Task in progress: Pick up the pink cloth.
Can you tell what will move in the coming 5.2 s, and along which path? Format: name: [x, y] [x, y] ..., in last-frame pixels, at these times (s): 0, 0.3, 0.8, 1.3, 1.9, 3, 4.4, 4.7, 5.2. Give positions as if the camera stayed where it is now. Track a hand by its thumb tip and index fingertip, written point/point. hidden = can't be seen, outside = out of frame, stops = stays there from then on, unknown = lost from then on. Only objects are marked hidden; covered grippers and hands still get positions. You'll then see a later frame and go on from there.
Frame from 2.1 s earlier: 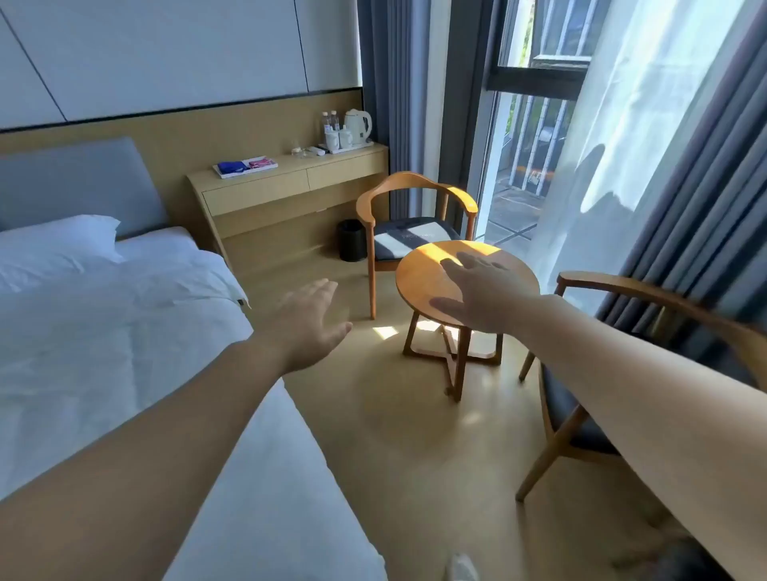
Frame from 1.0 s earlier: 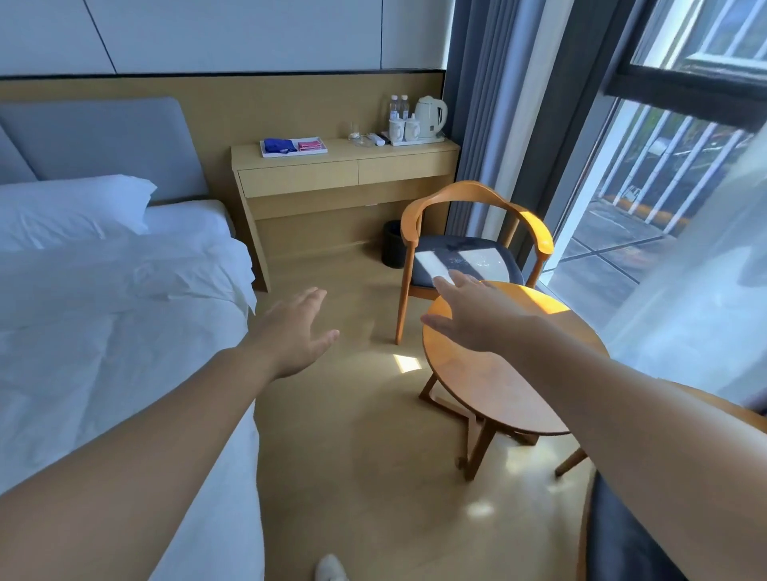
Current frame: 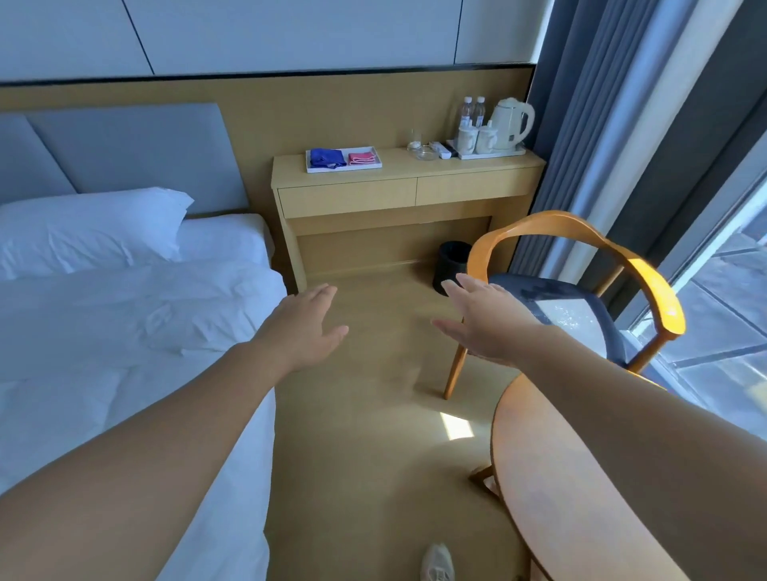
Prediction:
pink cloth: [362, 157] [362, 157] [362, 157] [362, 157] [362, 157] [362, 157] [358, 146] [361, 118] [374, 111]
left hand: [347, 320]/[334, 281] [368, 270]/[354, 240] [347, 230]/[334, 208] [309, 181]/[301, 165] [314, 160]/[308, 149] [330, 132]/[326, 124] [344, 137]/[342, 132] [357, 120]/[358, 119] [370, 115]/[367, 118]
right hand: [431, 314]/[442, 275] [444, 262]/[451, 232] [413, 221]/[418, 200] [365, 178]/[374, 163] [358, 157]/[365, 145] [358, 137]/[364, 132] [365, 141]/[358, 145] [369, 116]/[367, 120] [384, 101]/[380, 98]

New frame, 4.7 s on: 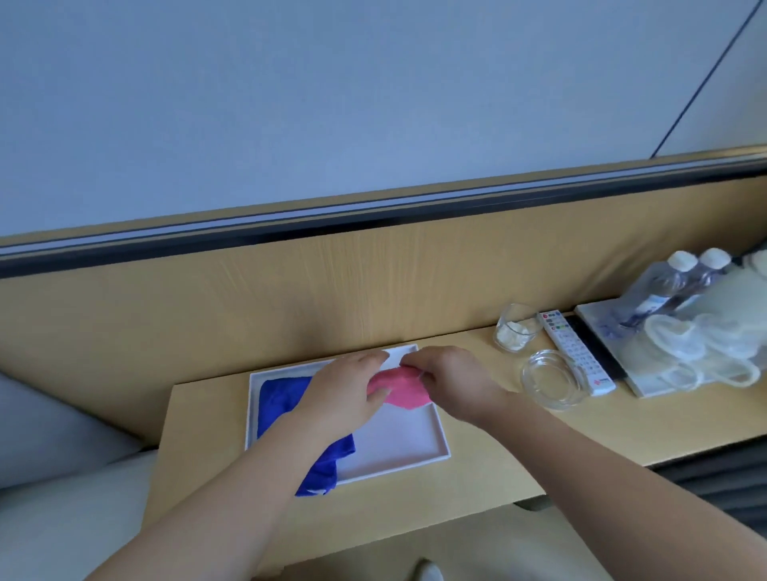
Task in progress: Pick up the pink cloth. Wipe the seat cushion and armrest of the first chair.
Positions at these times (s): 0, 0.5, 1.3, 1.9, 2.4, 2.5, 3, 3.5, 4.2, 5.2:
pink cloth: [401, 387] [465, 453] outside hidden outside outside outside outside outside outside
left hand: [388, 381]/[388, 355] [441, 428]/[431, 433] outside unknown
right hand: [425, 373]/[417, 381] [513, 438]/[488, 403] outside unknown

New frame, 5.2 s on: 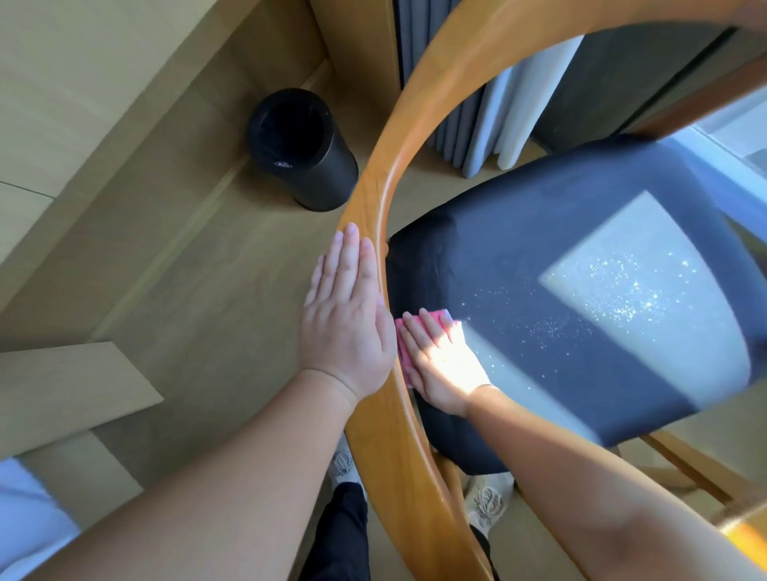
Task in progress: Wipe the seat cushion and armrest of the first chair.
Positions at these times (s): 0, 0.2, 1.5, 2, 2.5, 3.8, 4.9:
pink cloth: [424, 335] [427, 301] [470, 411] [456, 230] [508, 331] [461, 211] [573, 422]
left hand: [376, 289]/[361, 236] [378, 291]/[364, 234] [394, 305]/[398, 252] [394, 307]/[400, 268] [408, 336]/[419, 320] [404, 325]/[396, 343] [429, 311]/[402, 314]
right hand: [414, 363]/[408, 325] [405, 323]/[406, 282] [464, 421]/[458, 382] [432, 235]/[443, 206] [492, 340]/[501, 306] [435, 211]/[451, 204] [559, 427]/[596, 409]

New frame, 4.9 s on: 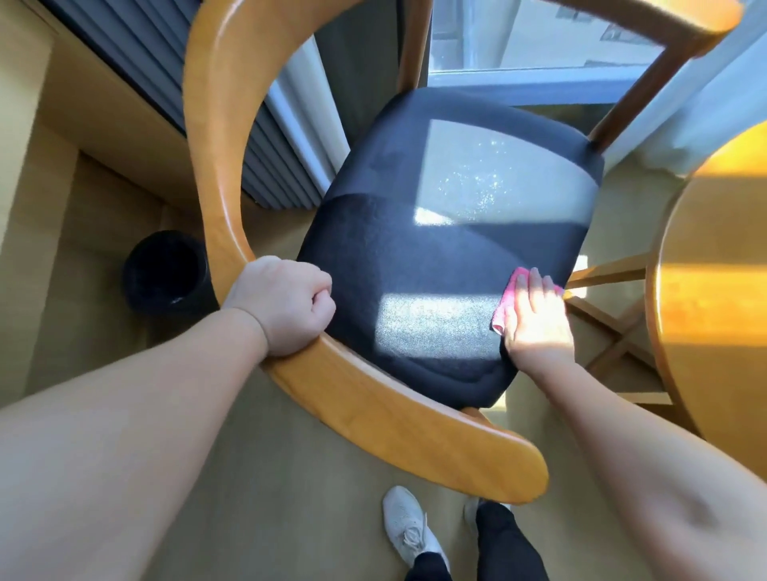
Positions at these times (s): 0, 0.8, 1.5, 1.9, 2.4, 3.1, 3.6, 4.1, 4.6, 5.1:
pink cloth: [519, 301] [371, 214] [519, 246] [540, 276] [536, 271] [505, 250] [379, 174] [363, 166] [416, 108] [438, 99]
left hand: [326, 289]/[314, 310] [301, 225]/[291, 250] [297, 225]/[287, 251] [296, 223]/[291, 249] [311, 173]/[315, 174] outside outside outside outside outside
right hand: [512, 311]/[527, 280] [349, 226]/[354, 196] [504, 243]/[523, 230] [531, 298]/[540, 296] [534, 272]/[546, 278] [494, 235]/[503, 236] [373, 189]/[372, 157] [336, 175]/[347, 162] [397, 105]/[410, 98] [425, 93]/[437, 90]

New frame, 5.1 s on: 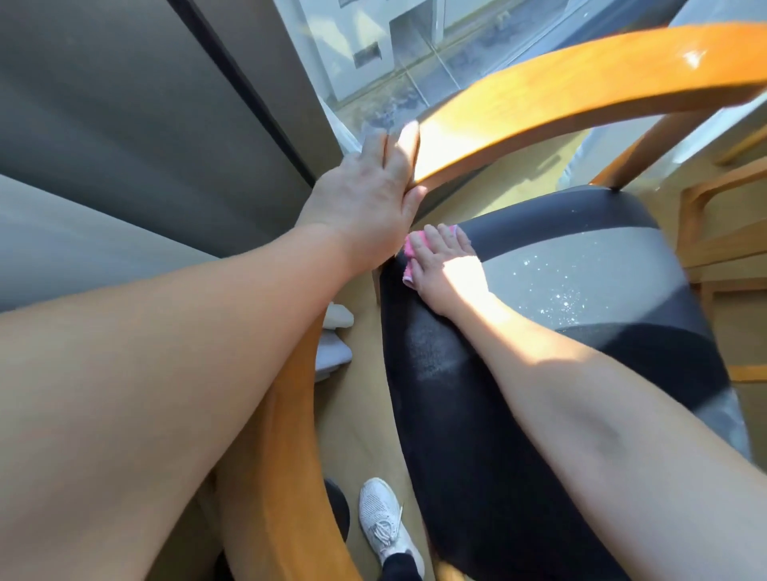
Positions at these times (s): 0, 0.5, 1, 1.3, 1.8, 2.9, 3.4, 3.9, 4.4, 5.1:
pink cloth: [429, 253] [488, 373] [471, 291] [463, 231] [511, 280] [535, 258] [549, 228] [628, 319] [578, 211] [637, 244]
left hand: [420, 181]/[402, 125] [458, 157]/[441, 85] [452, 159]/[435, 88] [451, 158]/[441, 85] [449, 160]/[447, 93] [544, 122]/[541, 55] stops
right hand: [416, 260]/[418, 242] [481, 387]/[477, 352] [469, 303]/[468, 275] [449, 227]/[452, 223] [503, 296]/[499, 260] [526, 272]/[522, 250] [535, 239]/[534, 211] [622, 333]/[622, 300] [562, 222]/[559, 209] [627, 258]/[633, 232]

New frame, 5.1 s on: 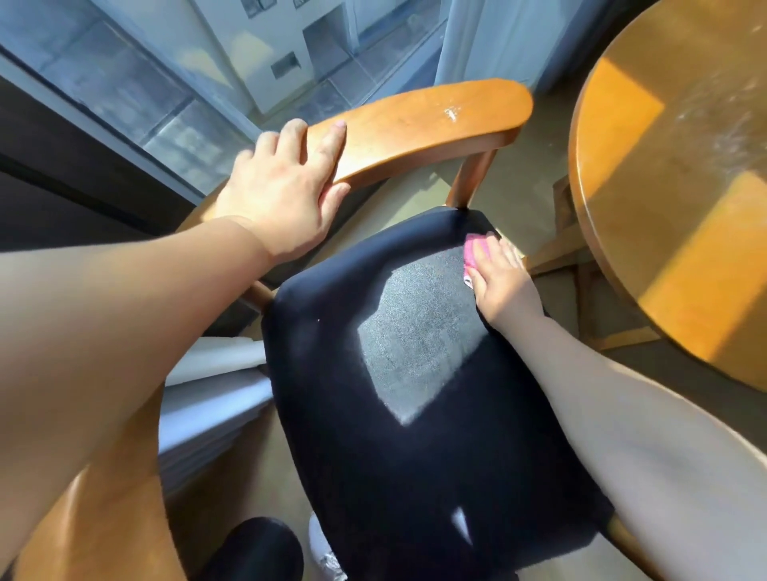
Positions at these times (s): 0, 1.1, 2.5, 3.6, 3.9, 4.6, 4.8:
pink cloth: [483, 258] [468, 220] hidden hidden hidden outside outside
right hand: [476, 272]/[480, 247] [456, 214]/[469, 216] unknown

